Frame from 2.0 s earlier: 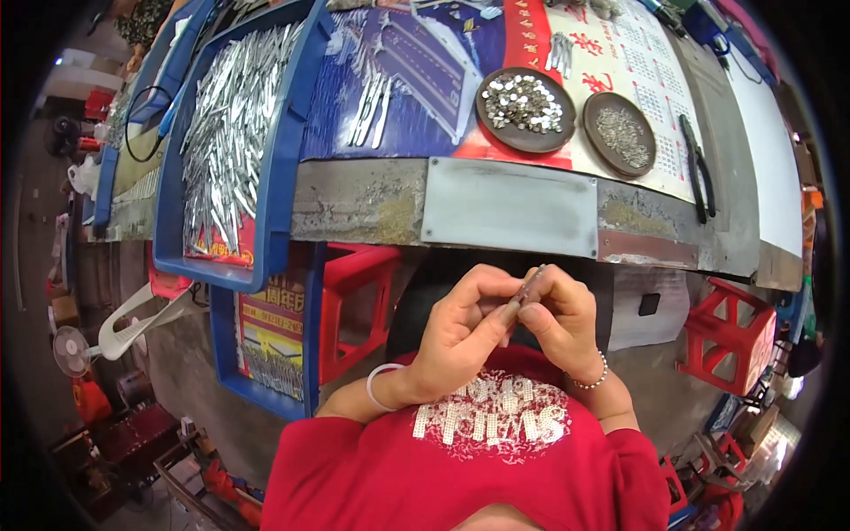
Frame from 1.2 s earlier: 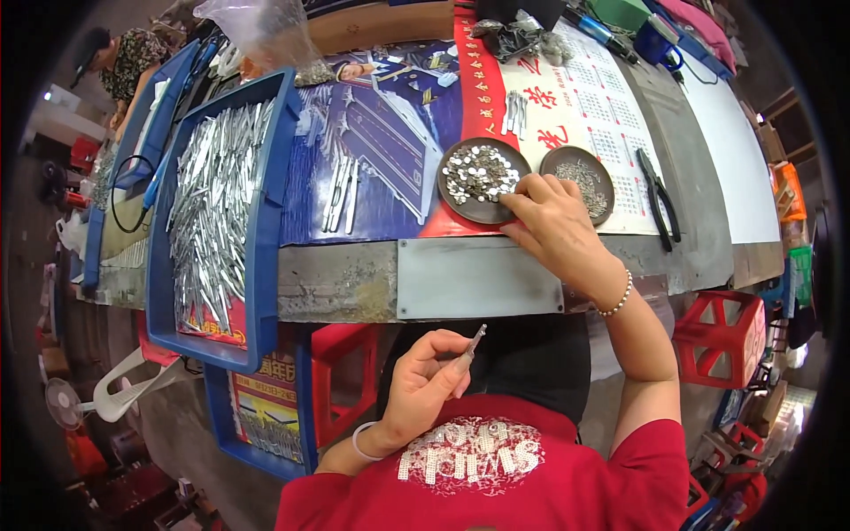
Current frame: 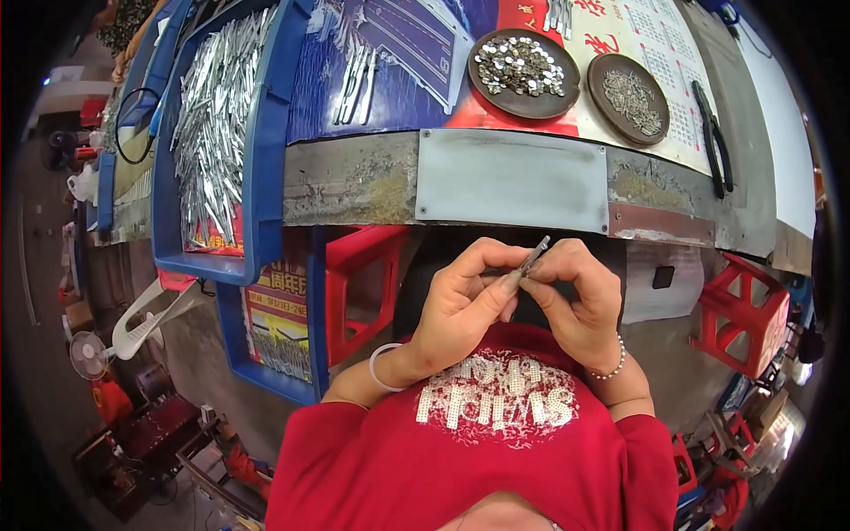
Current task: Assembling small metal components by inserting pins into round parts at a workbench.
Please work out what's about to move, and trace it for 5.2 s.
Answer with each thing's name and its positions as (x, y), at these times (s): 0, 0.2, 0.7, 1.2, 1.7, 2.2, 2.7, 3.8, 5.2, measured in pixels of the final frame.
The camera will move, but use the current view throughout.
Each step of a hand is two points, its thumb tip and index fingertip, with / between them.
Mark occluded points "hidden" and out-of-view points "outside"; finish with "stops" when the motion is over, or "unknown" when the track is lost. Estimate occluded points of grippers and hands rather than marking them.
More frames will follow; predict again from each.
flat silver metal strip: (531, 259) (533, 259) (547, 252) (533, 249) (533, 236) (564, 242) (556, 248) (522, 257) (523, 264)
left hand: (513, 283)/(528, 255) (517, 283)/(531, 256) (526, 280)/(533, 261) (511, 276)/(513, 258) (520, 269)/(518, 249) (542, 277)/(541, 261) (535, 279)/(535, 262) (513, 284)/(516, 270) (503, 288)/(507, 269)
right hand: (528, 282)/(539, 276) (528, 277)/(542, 270) (543, 264)/(548, 255) (526, 262)/(527, 249) (521, 247)/(530, 247) (566, 247)/(551, 250) (553, 268)/(541, 265) (514, 253)/(529, 260) (518, 252)/(525, 287)

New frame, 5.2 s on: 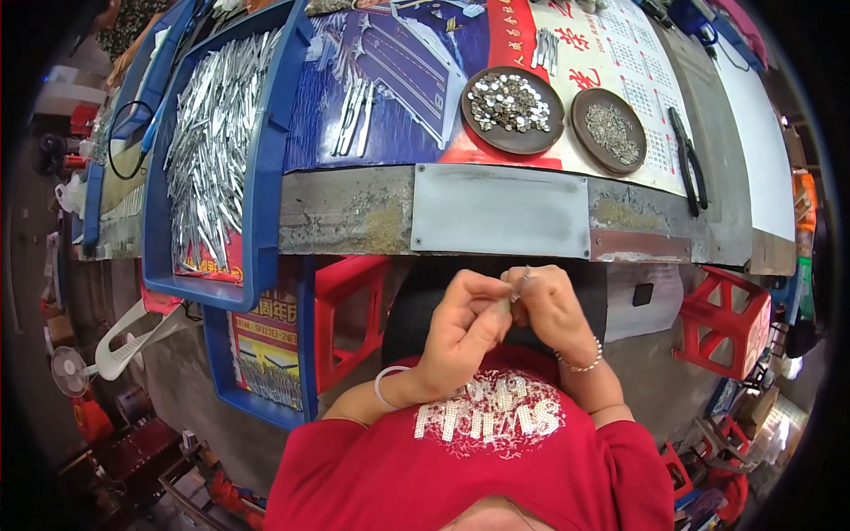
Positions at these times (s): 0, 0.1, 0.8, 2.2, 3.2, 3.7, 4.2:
flat silver metal strip: (518, 288) (522, 297) (449, 151) hidden hidden hidden hidden
left hand: (500, 311)/(503, 293) (503, 309)/(515, 306) (436, 166)/(434, 160) (208, 234)/(207, 240) (381, 321)/(381, 323) (495, 324)/(499, 327) (507, 299)/(518, 284)
right hand: (513, 277)/(518, 310) (551, 274)/(533, 302) (518, 282)/(506, 278) (451, 329)/(452, 315) (429, 317)/(430, 302) (510, 273)/(494, 287) (514, 283)/(511, 291)

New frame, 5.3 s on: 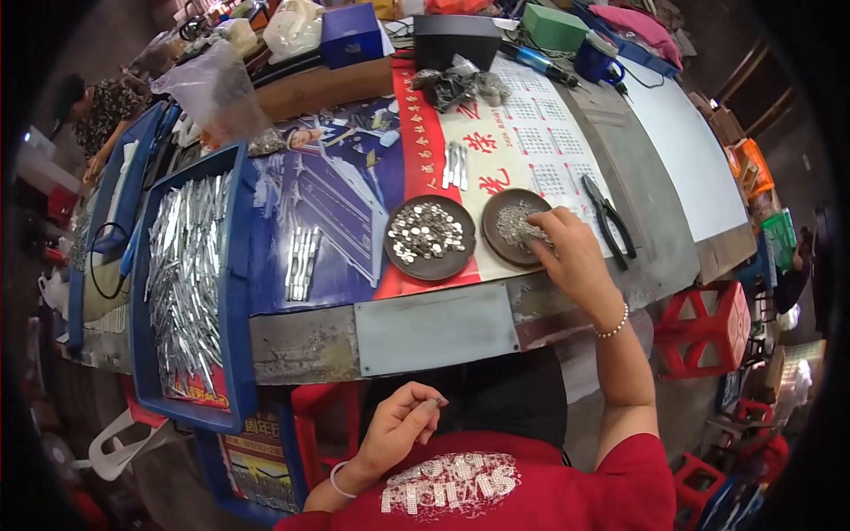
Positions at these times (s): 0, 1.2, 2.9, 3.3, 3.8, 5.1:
flat silver metal strip: (436, 404) (451, 396) (453, 398) (434, 397) (421, 386) (447, 392)
tiny metal spring pin: hidden (530, 206) (456, 394) hidden hidden hidden
left hand: (431, 403)/(442, 403) (449, 393)/(461, 397) (454, 400)/(468, 393) (432, 402)/(438, 392) (419, 391)/(421, 383) (446, 403)/(445, 385)
right hand: (537, 244)/(538, 224) (536, 208)/(540, 210) (466, 397)/(461, 394) (460, 282)/(456, 269) (443, 286)/(446, 276) (454, 395)/(463, 382)

